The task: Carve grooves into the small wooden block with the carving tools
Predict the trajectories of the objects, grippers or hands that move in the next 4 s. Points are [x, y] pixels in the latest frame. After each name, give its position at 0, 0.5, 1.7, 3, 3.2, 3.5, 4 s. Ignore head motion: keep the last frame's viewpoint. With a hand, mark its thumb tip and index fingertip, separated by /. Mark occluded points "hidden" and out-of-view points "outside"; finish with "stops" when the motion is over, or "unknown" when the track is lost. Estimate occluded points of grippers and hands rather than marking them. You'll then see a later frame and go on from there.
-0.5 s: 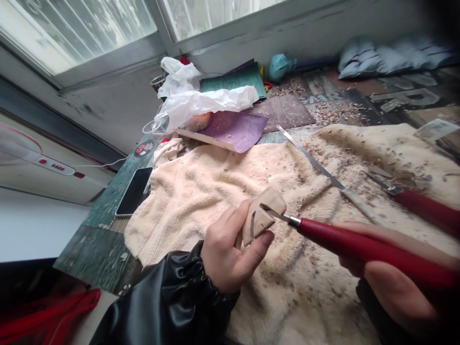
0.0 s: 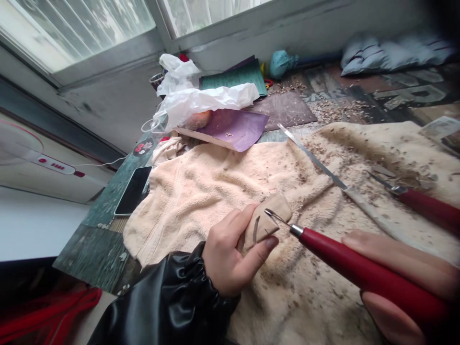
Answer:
small wooden block: [265, 220] [254, 211] [273, 234] [274, 238] [274, 235] [272, 233] [272, 232]
red-handled carving gouge: [346, 249] [337, 252] [307, 254] [304, 256] [303, 255] [302, 251] [305, 248]
left hand: [276, 237]/[264, 207] [265, 224]/[257, 203] [293, 256]/[255, 244] [292, 249]/[258, 246] [290, 247]/[258, 244] stops

